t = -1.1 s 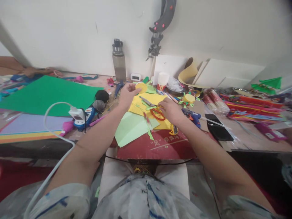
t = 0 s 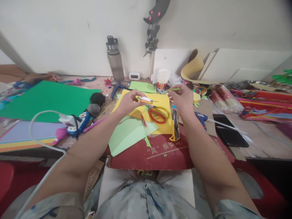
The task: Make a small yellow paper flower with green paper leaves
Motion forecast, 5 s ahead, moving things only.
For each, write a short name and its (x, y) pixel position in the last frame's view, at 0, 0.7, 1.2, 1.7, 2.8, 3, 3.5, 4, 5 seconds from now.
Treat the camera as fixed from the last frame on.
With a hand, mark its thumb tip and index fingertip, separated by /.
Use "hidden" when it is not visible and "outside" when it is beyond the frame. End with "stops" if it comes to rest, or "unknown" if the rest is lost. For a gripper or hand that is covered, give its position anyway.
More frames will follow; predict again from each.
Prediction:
round yellow paper flower with green leaves: (145, 100) (148, 105) (148, 101) (147, 102) (149, 105) (149, 105) (149, 105) (151, 109) (151, 109)
small light green paper leaf strip: (174, 89) (157, 97) (153, 99) (152, 99) (157, 96) stops
left hand: (147, 104)/(143, 98) (149, 107)/(149, 104) (147, 104)/(146, 105) (146, 104)/(149, 102) (152, 107)/(150, 104) (153, 108)/(150, 104) (152, 108)/(150, 104) (155, 110)/(151, 106) (155, 109)/(152, 105)
right hand: (169, 91)/(170, 90) (159, 99)/(157, 99) (156, 101)/(154, 102) (156, 104)/(153, 104) (156, 100)/(159, 100) (156, 100)/(159, 100) (155, 101)/(156, 102) (155, 99)/(157, 98) (156, 99)/(157, 98)

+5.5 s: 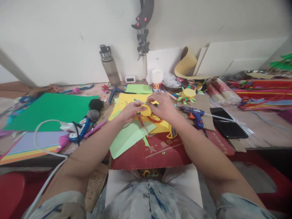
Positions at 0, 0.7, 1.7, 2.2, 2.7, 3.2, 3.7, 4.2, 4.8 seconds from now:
round yellow paper flower with green leaves: (146, 110) (147, 109) (146, 109) (140, 100) (141, 100) stops
left hand: (149, 109)/(146, 107) (149, 111)/(147, 106) (149, 108)/(147, 105) (141, 99)/(139, 98) (142, 101)/(139, 98) (142, 100)/(139, 99) (141, 99)/(137, 98) stops
right hand: (149, 104)/(149, 106) (150, 99)/(153, 100) (149, 96)/(152, 98) (158, 91)/(160, 89) (146, 100)/(148, 98) stops

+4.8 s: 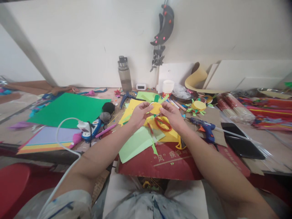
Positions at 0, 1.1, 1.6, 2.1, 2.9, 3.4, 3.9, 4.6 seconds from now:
round yellow paper flower with green leaves: (155, 108) (156, 108) (155, 108) (148, 104) (142, 101) (137, 99) (138, 99) (140, 99)
red and yellow handled scissors: (160, 122) (160, 122) (160, 122) (160, 122) (158, 118) (165, 117) (172, 100) (162, 113)
left hand: (155, 106)/(150, 106) (155, 106)/(150, 104) (158, 109)/(153, 105) (150, 105)/(147, 101) (143, 100)/(142, 97) (139, 96)/(137, 96) (140, 97)/(139, 96) (142, 97)/(141, 96)
right hand: (158, 109)/(159, 108) (158, 108)/(160, 109) (158, 108)/(160, 108) (161, 106)/(161, 105) (164, 123)/(164, 118) (167, 122)/(165, 113) (164, 105)/(170, 96) (153, 114)/(156, 114)

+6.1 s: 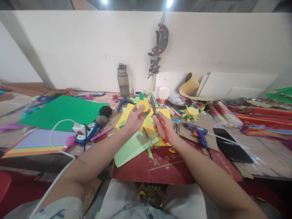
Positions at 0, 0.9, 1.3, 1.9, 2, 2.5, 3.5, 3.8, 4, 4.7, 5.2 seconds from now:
round yellow paper flower with green leaves: (143, 106) (130, 100) (130, 100) (130, 100) (130, 100) (130, 100) (129, 99) (129, 104) (129, 109) (131, 116) (132, 116)
red and yellow handled scissors: (158, 118) (163, 115) (159, 118) (159, 119) (159, 119) (158, 119) (160, 118) (163, 114) (164, 116) (161, 121) (161, 121)
left hand: (144, 104)/(142, 104) (131, 97)/(132, 97) (131, 97)/(131, 97) (132, 98)/(132, 98) (132, 98)/(132, 98) (131, 98)/(133, 99) (132, 98)/(133, 98) (133, 103)/(134, 102) (133, 109)/(135, 107) (133, 119)/(136, 112) (135, 118)/(137, 113)
right hand: (149, 115)/(154, 120) (154, 115)/(157, 116) (151, 121)/(157, 123) (151, 122)/(155, 124) (151, 122)/(155, 124) (150, 122)/(156, 125) (151, 119)/(157, 122) (157, 116)/(159, 118) (158, 117)/(164, 122) (156, 125)/(159, 127) (155, 125)/(158, 127)

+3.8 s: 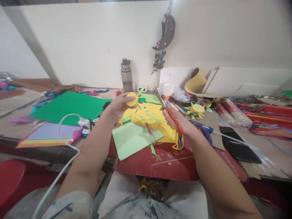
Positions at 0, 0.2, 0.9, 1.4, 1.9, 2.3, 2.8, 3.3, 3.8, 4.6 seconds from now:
round yellow paper flower with green leaves: (132, 99) (132, 104) (134, 111) (135, 112) (135, 111) (135, 112) (134, 113) (134, 114) (137, 103) (145, 104)
red and yellow handled scissors: (167, 109) (168, 111) (164, 117) (164, 117) (164, 117) (164, 117) (164, 118) (163, 118) (163, 112) (162, 115)
left hand: (136, 98)/(137, 98) (136, 104)/(138, 102) (136, 115)/(139, 108) (138, 114)/(140, 109) (138, 112)/(140, 110) (138, 113)/(141, 111) (138, 114)/(140, 112) (138, 115)/(140, 112) (139, 103)/(142, 102) (148, 103)/(148, 103)
right hand: (160, 112)/(163, 114) (162, 113)/(167, 118) (159, 121)/(162, 123) (158, 121)/(161, 123) (158, 122)/(162, 123) (158, 122)/(161, 123) (158, 123)/(161, 125) (157, 123)/(164, 125) (156, 116)/(160, 116) (154, 114)/(159, 119)

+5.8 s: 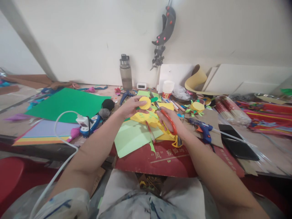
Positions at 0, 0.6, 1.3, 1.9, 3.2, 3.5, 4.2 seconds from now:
round yellow paper flower with green leaves: (145, 103) (138, 106) (134, 112) (134, 112) (140, 97) (142, 99) (142, 100)
red and yellow handled scissors: (163, 113) (163, 110) (161, 116) (161, 117) (166, 106) (165, 109) (164, 115)
left hand: (149, 103)/(148, 102) (141, 106)/(146, 101) (138, 113)/(142, 109) (137, 113)/(141, 110) (142, 96)/(142, 93) (141, 99)/(142, 95) (142, 99)/(141, 99)
right hand: (154, 112)/(160, 117) (155, 114)/(160, 114) (157, 122)/(162, 123) (156, 122)/(160, 124) (160, 105)/(159, 108) unknown

